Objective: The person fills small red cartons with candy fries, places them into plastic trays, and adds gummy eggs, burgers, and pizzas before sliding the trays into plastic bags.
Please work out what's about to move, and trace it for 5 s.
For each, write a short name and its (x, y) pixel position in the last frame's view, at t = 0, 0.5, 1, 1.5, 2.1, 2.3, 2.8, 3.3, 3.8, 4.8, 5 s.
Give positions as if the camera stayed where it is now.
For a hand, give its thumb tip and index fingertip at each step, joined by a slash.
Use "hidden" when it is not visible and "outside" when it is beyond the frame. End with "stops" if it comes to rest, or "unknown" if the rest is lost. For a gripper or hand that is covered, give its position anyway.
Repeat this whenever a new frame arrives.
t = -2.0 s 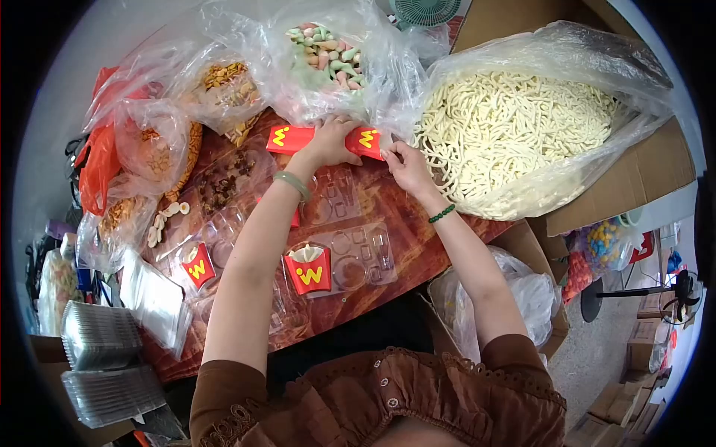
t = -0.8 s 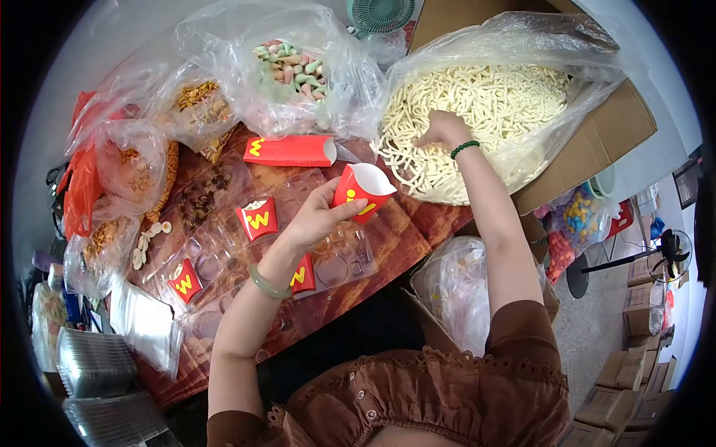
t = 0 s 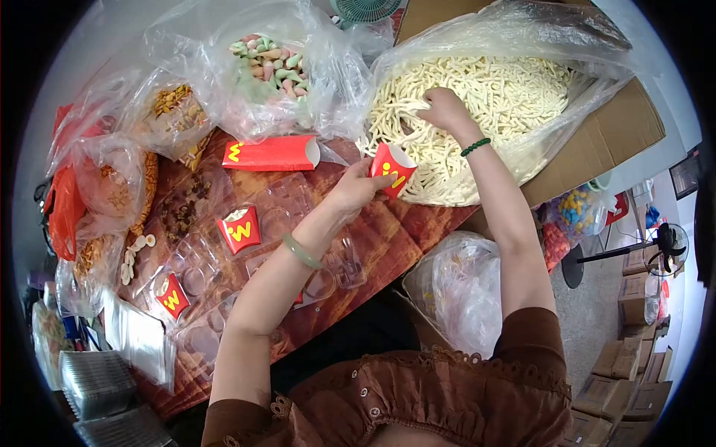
red fry carton with yellow W: (392, 170) (401, 147) (404, 144) (403, 145) (391, 146) (390, 155) (394, 174) (392, 171) (390, 171) (348, 198) (337, 215)
bunch of pale candy fries: (416, 108) (400, 122) (405, 120) (406, 127) (398, 132) (390, 137) (397, 152) (398, 150) (391, 149) (334, 180) (332, 197)
left hand: (395, 174)/(394, 164) (410, 148)/(404, 140) (412, 145)/(408, 139) (413, 146)/(409, 139) (403, 148)/(398, 138) (402, 155)/(398, 141) (401, 178)/(402, 158) (403, 176)/(399, 159) (398, 175)/(396, 158) (349, 221)/(344, 197) (334, 237)/(329, 212)
right hand: (415, 112)/(425, 103) (414, 133)/(409, 121) (419, 130)/(416, 119) (418, 126)/(415, 118) (404, 126)/(402, 131) (405, 143)/(400, 150) (402, 123)/(403, 123) (415, 142)/(417, 139) (409, 120)/(404, 117) (323, 200)/(324, 193) (300, 184)/(304, 182)

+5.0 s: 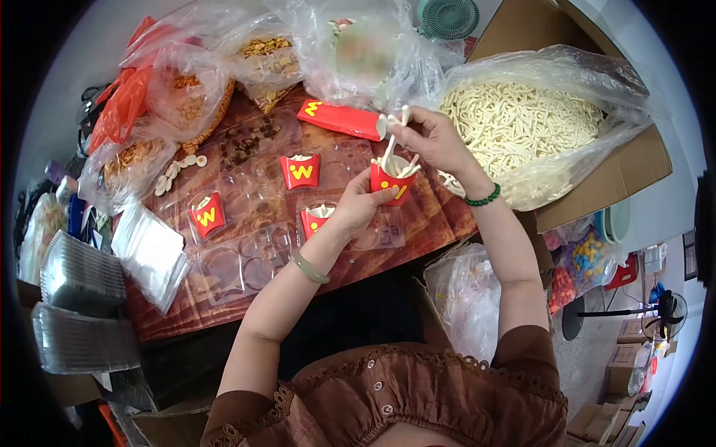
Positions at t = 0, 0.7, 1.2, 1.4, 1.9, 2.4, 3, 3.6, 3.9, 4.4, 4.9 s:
red fry carton with yellow W: (392, 183) (331, 200) (291, 208) (290, 214) (269, 228) (228, 261) (227, 269) stops
bunch of pale candy fries: (395, 163) (324, 183) (283, 196) (286, 202) (269, 218) (222, 246) (219, 257) stops
gummy fried egg: hidden hidden hidden hidden hidden hidden hidden hidden hidden (187, 169) (200, 191)
gummy fried egg: hidden hidden hidden hidden hidden hidden hidden hidden hidden (179, 176) (166, 184)
left hand: (395, 190)/(393, 171) (339, 202)/(330, 180) (297, 215)/(290, 193) (301, 222)/(292, 198) (275, 238)/(262, 212) (253, 287)/(189, 258) (250, 286)/(194, 277) (176, 176)/(170, 164) (173, 176)/(169, 169) (152, 191)/(167, 185) (181, 203)/(183, 200)
right hand: (392, 127)/(392, 130) (332, 180)/(328, 173) (290, 212)/(282, 202) (284, 224)/(285, 219) (279, 214)/(274, 201) (227, 265)/(227, 257) (212, 258)/(211, 250) (189, 162)/(195, 156) (194, 168)/(199, 158) (177, 170)/(174, 163) (175, 193)/(178, 191)

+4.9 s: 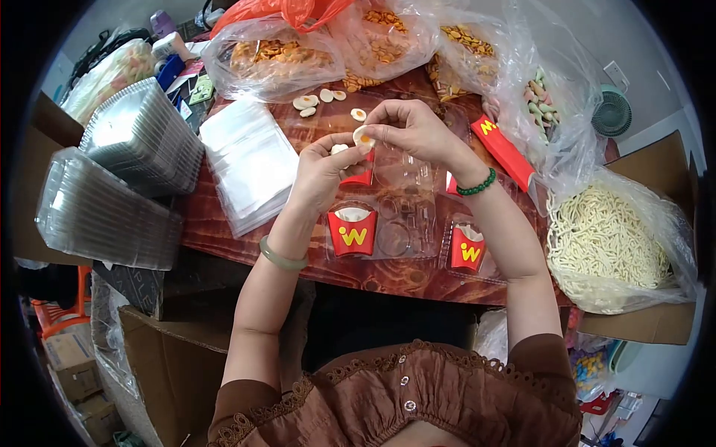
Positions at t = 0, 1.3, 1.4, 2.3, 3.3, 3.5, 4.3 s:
gummy fried egg: (364, 137) (385, 147) stops
gummy fried egg: (358, 114) (357, 116) (357, 118) (389, 208) stops
gummy fried egg: (339, 150) (265, 232) (280, 226) (388, 249) (487, 176) stops
gummy fried egg: hidden (270, 229) (283, 225) hidden (455, 237) (453, 235) (504, 244)
gummy fried egg: hidden (273, 227) hidden hidden (447, 240) (445, 238) (466, 261)
left hand: (361, 144)/(358, 141) (243, 219)/(265, 203) (261, 215)/(277, 201) (382, 250)/(391, 230) (453, 236)/(459, 228) (453, 231)/(456, 222) (472, 258)/(479, 252)
right hand: (366, 131)/(365, 130) (353, 112)/(351, 106) (357, 119)/(355, 113) (399, 237)/(394, 228) (490, 172)/(491, 168) (488, 181)/(488, 177) (517, 246)/(515, 243)

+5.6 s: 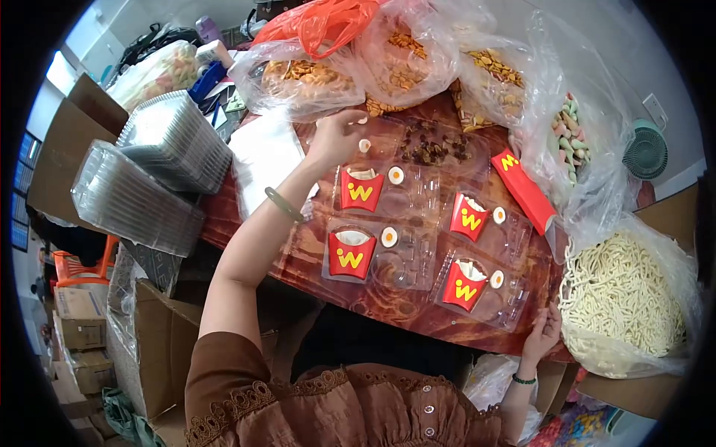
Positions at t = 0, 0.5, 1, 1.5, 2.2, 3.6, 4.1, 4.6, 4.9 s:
handful of gummy pizza slices: hidden hidden hidden (303, 67) (302, 69) (306, 190) (325, 196) (328, 203) (321, 200)
gummy pizza slice: hidden hidden hidden hidden hidden (387, 149) (392, 193) hidden hidden
gummy pizza slice: hidden hidden hidden hidden hidden hidden hidden (343, 189) (384, 195)
left hand: (360, 132)/(362, 119) (327, 69)/(324, 61) (327, 67)/(321, 59) (305, 64)/(302, 63) (279, 65)/(293, 55) (295, 168)/(314, 165) (313, 173)/(333, 173) (317, 174)/(341, 174) (313, 176)/(333, 173)
right hand: (543, 314)/(549, 305) (541, 309)/(545, 301) (538, 310)/(540, 303) (539, 309)/(538, 304) (548, 319)/(542, 318) (390, 150)/(389, 149) (395, 190)/(402, 185) (357, 188)/(352, 179) (397, 211)/(389, 202)

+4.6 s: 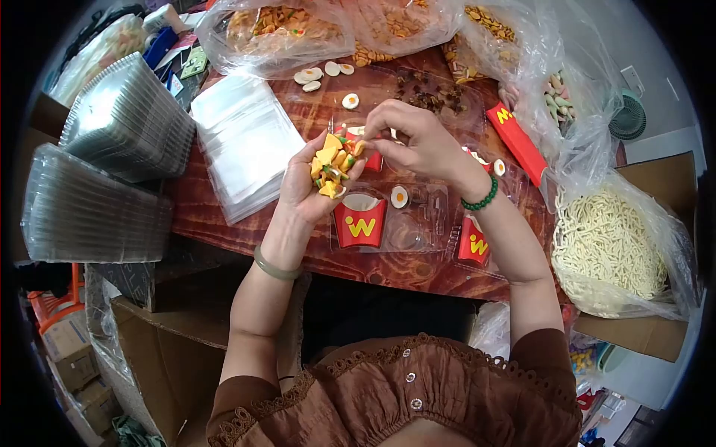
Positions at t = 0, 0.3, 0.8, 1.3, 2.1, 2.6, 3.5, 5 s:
handful of gummy pizza slices: (333, 165) (319, 163) (318, 162) (335, 160) (326, 160) (340, 159) (337, 157) (365, 153)
gummy pizza slice: (359, 146) (397, 151) (393, 152) hidden hidden hidden hidden hidden
gummy pizza slice: hidden hidden hidden (354, 157) (394, 157) hidden hidden hidden
gummy pizza slice: hidden hidden hidden hidden hidden (357, 161) (396, 149) hidden
left hand: (317, 132)/(346, 130) (307, 135)/(331, 130) (306, 136)/(328, 132) (319, 131)/(346, 127) (312, 135)/(334, 129) (322, 133)/(351, 124) (324, 132)/(347, 126) (350, 129)/(381, 123)
right hand: (377, 144)/(371, 135) (411, 168)/(405, 159) (403, 161)/(400, 151) (368, 160)/(367, 151) (398, 158)/(399, 150) (369, 166)/(370, 161) (393, 169)/(392, 162) (391, 181)/(387, 171)

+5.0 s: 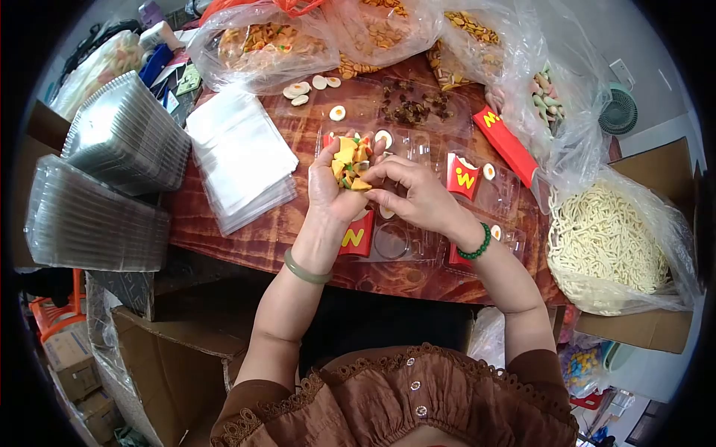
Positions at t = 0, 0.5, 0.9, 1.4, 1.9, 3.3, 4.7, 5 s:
handful of gummy pizza slices: (350, 163) (327, 166) (325, 170) (324, 169) (346, 225) (369, 271) stops
gummy pizza slice: (360, 184) (407, 157) (390, 158) stops
gummy pizza slice: hidden hidden hidden hidden (367, 205) (387, 233) (384, 238) (384, 238)
left hand: (335, 141)/(365, 133) (312, 143)/(336, 136) (311, 147)/(335, 141) (309, 145)/(334, 139) (328, 198)/(359, 189) (359, 251)/(379, 241) (357, 252)/(374, 245) (358, 251)/(374, 244)
right hand: (374, 188)/(370, 179) (415, 156)/(413, 153) (396, 154)/(397, 148) (393, 162)/(393, 156) (389, 205)/(383, 189) (397, 239)/(395, 228) (397, 249)/(393, 241) (398, 249)/(395, 240)

